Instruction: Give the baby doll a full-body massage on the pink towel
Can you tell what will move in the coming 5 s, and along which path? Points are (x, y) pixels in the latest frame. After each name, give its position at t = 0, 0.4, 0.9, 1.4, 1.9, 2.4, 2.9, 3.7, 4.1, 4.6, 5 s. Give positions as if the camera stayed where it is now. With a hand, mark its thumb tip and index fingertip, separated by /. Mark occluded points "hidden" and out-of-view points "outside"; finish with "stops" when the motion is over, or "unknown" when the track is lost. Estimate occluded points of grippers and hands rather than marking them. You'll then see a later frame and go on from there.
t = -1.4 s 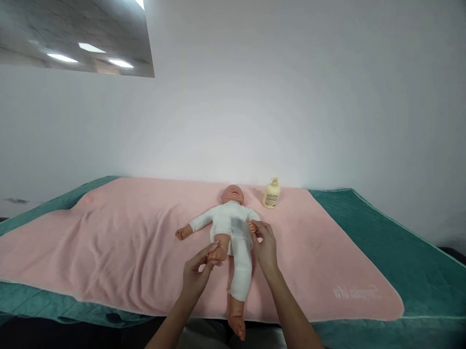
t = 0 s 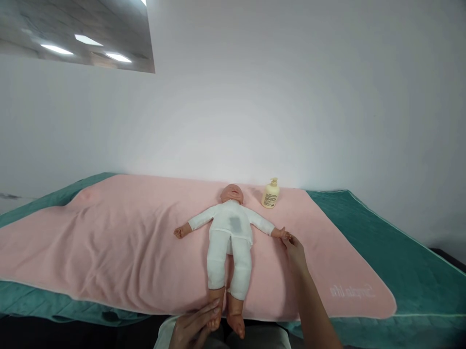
left hand: (212, 322)/(221, 310) (209, 300)/(214, 286) (223, 239)/(222, 229) (211, 275)/(213, 258) (206, 321)/(213, 303) (206, 313)/(212, 297) (218, 256)/(218, 244) (201, 302)/(205, 287) (202, 321)/(207, 308) (203, 289)/(207, 276) (215, 253)/(214, 241)
right hand: (282, 233)/(281, 233) (277, 222)/(278, 222) (241, 229)/(237, 221) (271, 223)/(271, 218) (282, 232)/(281, 233) (277, 230)/(278, 228) (244, 233)/(240, 223) (280, 231)/(282, 230) (282, 235)/(282, 234) (269, 230)/(272, 223) (246, 230)/(241, 221)

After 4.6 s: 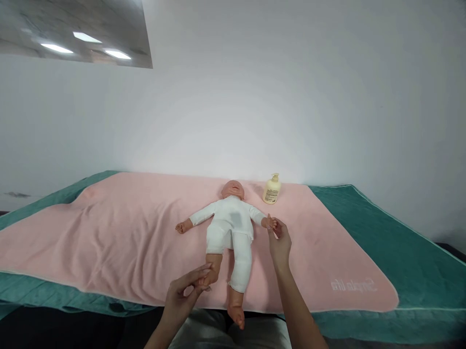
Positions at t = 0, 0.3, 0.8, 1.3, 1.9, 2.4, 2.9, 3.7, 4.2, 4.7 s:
left hand: (204, 282)/(208, 270) (215, 248)/(215, 236) (219, 251)/(219, 238) (209, 306)/(213, 294) (199, 318)/(203, 306) (183, 230)/(177, 225) unknown
right hand: (270, 224)/(273, 218) (246, 225)/(241, 216) (258, 223)/(256, 214) (283, 230)/(290, 226) (258, 305)/(260, 278) (236, 318)/(245, 290) (265, 297)/(262, 276) (257, 235)/(254, 219) (263, 289)/(260, 268) (250, 313)/(247, 295)

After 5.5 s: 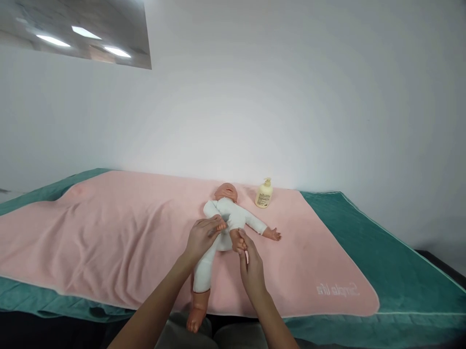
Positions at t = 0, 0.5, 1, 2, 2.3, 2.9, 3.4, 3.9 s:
left hand: (220, 227)/(223, 222) (202, 220)/(201, 211) (170, 226)/(170, 224) (217, 222)/(219, 215) (221, 229)/(225, 224) (178, 219)/(175, 213) (172, 226)/(171, 224) (194, 219)/(192, 212)
right hand: (242, 248)/(242, 231) (248, 262)/(248, 242) (234, 314)/(232, 294) (242, 250)/(244, 231) (241, 242)/(243, 225) (242, 297)/(242, 276) (234, 319)/(232, 302) (246, 274)/(245, 258)

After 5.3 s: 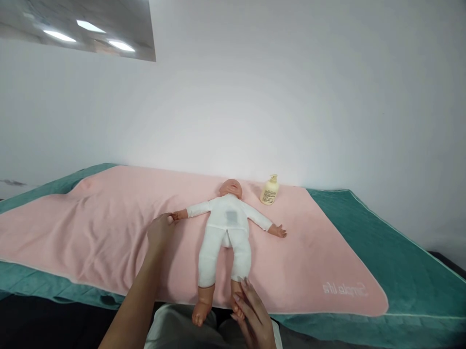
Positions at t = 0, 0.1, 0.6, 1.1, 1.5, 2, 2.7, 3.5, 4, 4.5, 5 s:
left hand: (176, 217)/(175, 218) (177, 219)/(174, 220) (188, 208)/(187, 202) (222, 223)/(225, 218) (216, 219)/(219, 212) (182, 216)/(180, 214) (186, 213)/(184, 206) (221, 221)/(223, 216) (181, 217)/(180, 213) (176, 220)/(175, 216) (211, 213)/(211, 205)
right hand: (239, 310)/(235, 294) (239, 311)/(234, 295) (250, 285)/(246, 268) (244, 241)/(244, 224) (246, 250)/(245, 231) (239, 308)/(236, 287) (247, 286)/(242, 266) (244, 251)/(242, 233) (243, 303)/(241, 283) (241, 308)/(237, 289) (249, 261)/(246, 243)

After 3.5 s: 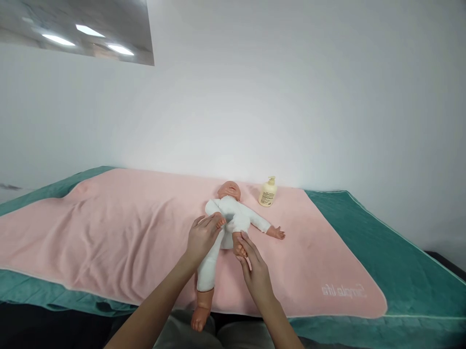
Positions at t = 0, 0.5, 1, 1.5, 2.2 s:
left hand: (219, 224)/(222, 218) (179, 220)/(178, 216) (174, 223)/(173, 219) (209, 216)/(210, 207) (210, 221)/(210, 213)
right hand: (242, 254)/(240, 235) (242, 307)/(239, 286) (240, 312)/(236, 293) (248, 263)/(244, 245) (245, 271)/(242, 252)

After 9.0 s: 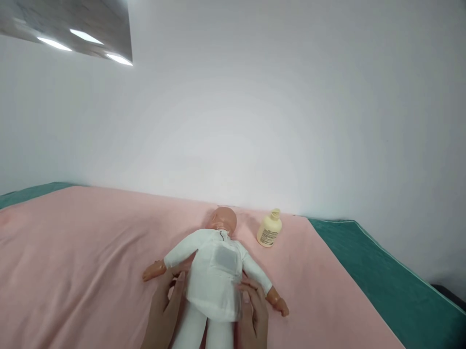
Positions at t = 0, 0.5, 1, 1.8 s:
baby doll in white outfit: (214, 286) (216, 283) (212, 290) (209, 305)
right hand: (247, 290)/(236, 286) (227, 298)/(216, 305) (232, 303)/(220, 296) (224, 303)/(218, 288)

